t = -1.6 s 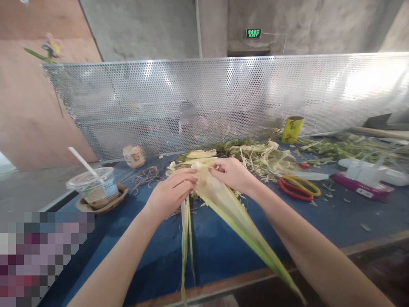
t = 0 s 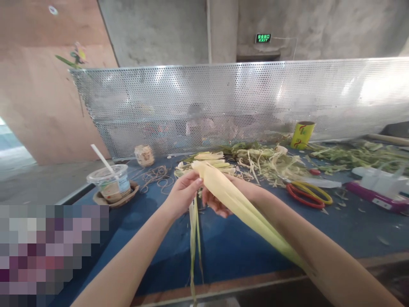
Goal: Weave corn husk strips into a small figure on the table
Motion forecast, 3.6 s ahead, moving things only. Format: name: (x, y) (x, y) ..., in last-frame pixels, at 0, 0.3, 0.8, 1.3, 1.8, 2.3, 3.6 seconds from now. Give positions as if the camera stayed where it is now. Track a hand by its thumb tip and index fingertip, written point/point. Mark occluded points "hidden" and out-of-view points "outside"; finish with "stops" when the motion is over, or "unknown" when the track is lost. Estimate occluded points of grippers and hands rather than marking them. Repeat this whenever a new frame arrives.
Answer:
wide pale green corn husk: (243, 207) (241, 227) (258, 241) (253, 238) (251, 235) (248, 238) (240, 230)
left hand: (204, 178)/(210, 172) (209, 184)/(212, 177) (225, 198)/(219, 206) (220, 197)/(210, 209) (214, 190)/(208, 202) (215, 189)/(208, 198) (220, 188)/(215, 193)
right hand: (212, 195)/(207, 203) (216, 164)/(212, 180) (220, 198)/(218, 199) (213, 194)/(219, 197) (208, 188)/(216, 199) (211, 186)/(216, 194) (217, 171)/(225, 182)

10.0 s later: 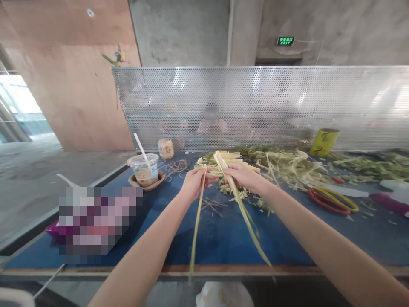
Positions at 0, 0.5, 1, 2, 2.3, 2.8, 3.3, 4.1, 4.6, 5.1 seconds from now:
bunch of narrow corn husk strips: (240, 203) (253, 211) (256, 215) (260, 217) (262, 217) (267, 218) (267, 216) (263, 218) stops
left hand: (207, 169)/(211, 170) (230, 175)/(227, 172) (241, 175)/(239, 178) (234, 180)/(237, 182) (234, 177)/(239, 180) (233, 178)/(241, 182) (232, 176)/(237, 180) (243, 181)/(246, 184) (239, 180)/(249, 182) (243, 180)/(246, 182)
right hand: (222, 172)/(224, 176) (236, 186)/(236, 192) (243, 198)/(247, 203) (244, 191)/(254, 205) (244, 192)/(251, 207) (246, 188)/(256, 201) (249, 184)/(254, 193) (249, 187)/(258, 193) (249, 193)/(257, 200) (245, 190)/(258, 201)

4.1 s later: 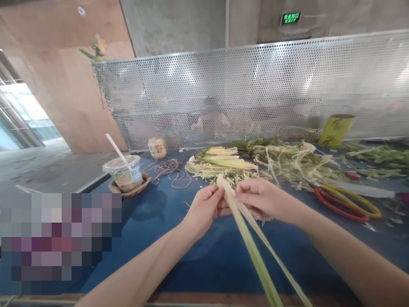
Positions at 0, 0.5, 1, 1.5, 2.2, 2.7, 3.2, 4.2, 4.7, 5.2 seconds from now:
bunch of narrow corn husk strips: (251, 236) (252, 238) (250, 239) (240, 225) (229, 207) (203, 229) (225, 261) (192, 222) (205, 209) (202, 212)
left hand: (229, 187)/(234, 189) (225, 185)/(235, 188) (228, 186)/(233, 188) (212, 175)/(218, 173) (198, 167)/(203, 165) (200, 164)/(218, 174) (230, 214)/(233, 213) (202, 165)/(202, 166) (187, 162)/(189, 160) (187, 163)/(190, 161)
right hand: (234, 195)/(245, 203) (236, 202)/(244, 212) (230, 198)/(246, 211) (225, 202)/(220, 214) (224, 205)/(223, 215) (229, 207)/(226, 207) (224, 253)/(211, 252) (224, 196)/(218, 185) (195, 218)/(202, 216) unknown

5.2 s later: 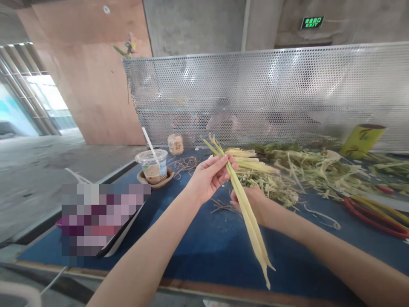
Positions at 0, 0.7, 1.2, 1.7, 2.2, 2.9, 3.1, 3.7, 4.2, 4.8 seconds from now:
bunch of narrow corn husk strips: (244, 207) (249, 225) (252, 228) (253, 229) (253, 229) (242, 222) (244, 222) (243, 222) (242, 223) (244, 225)
left hand: (226, 160)/(231, 157) (258, 182)/(256, 166) (265, 188)/(257, 179) (265, 185)/(249, 183) (268, 187)/(252, 187) (260, 178)/(250, 177) (261, 180)/(252, 179) (258, 180)/(259, 176) (257, 182)/(262, 175) (262, 183)/(263, 178)

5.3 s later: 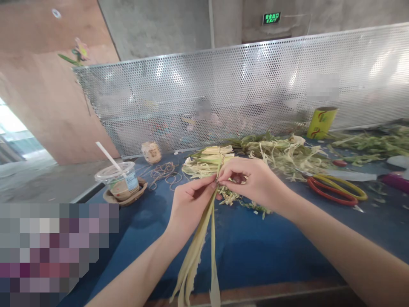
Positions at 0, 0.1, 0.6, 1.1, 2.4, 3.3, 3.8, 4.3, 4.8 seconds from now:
bunch of narrow corn husk strips: (203, 230) (204, 230) (205, 229) (207, 232) (199, 232) (217, 221) (213, 219) (216, 223) (227, 220)
short piece of thin twine: (217, 180) (218, 181) (216, 179) (219, 182) (216, 185) (217, 173) (214, 169) (220, 175) (220, 180)
left hand: (219, 184)/(221, 178) (220, 185)/(221, 178) (219, 183)/(217, 169) (220, 189)/(227, 173) (214, 179)/(211, 184) (212, 176)/(211, 183) (208, 171)/(211, 180) (212, 172)/(210, 189) (208, 177)/(199, 201)
right hand: (225, 181)/(225, 186) (225, 181)/(225, 185) (227, 184)/(224, 192) (223, 205)/(231, 211) (228, 207)/(232, 210) (227, 170)/(241, 169) (221, 170)/(225, 168) (225, 173)/(241, 194) (227, 178)/(247, 202)

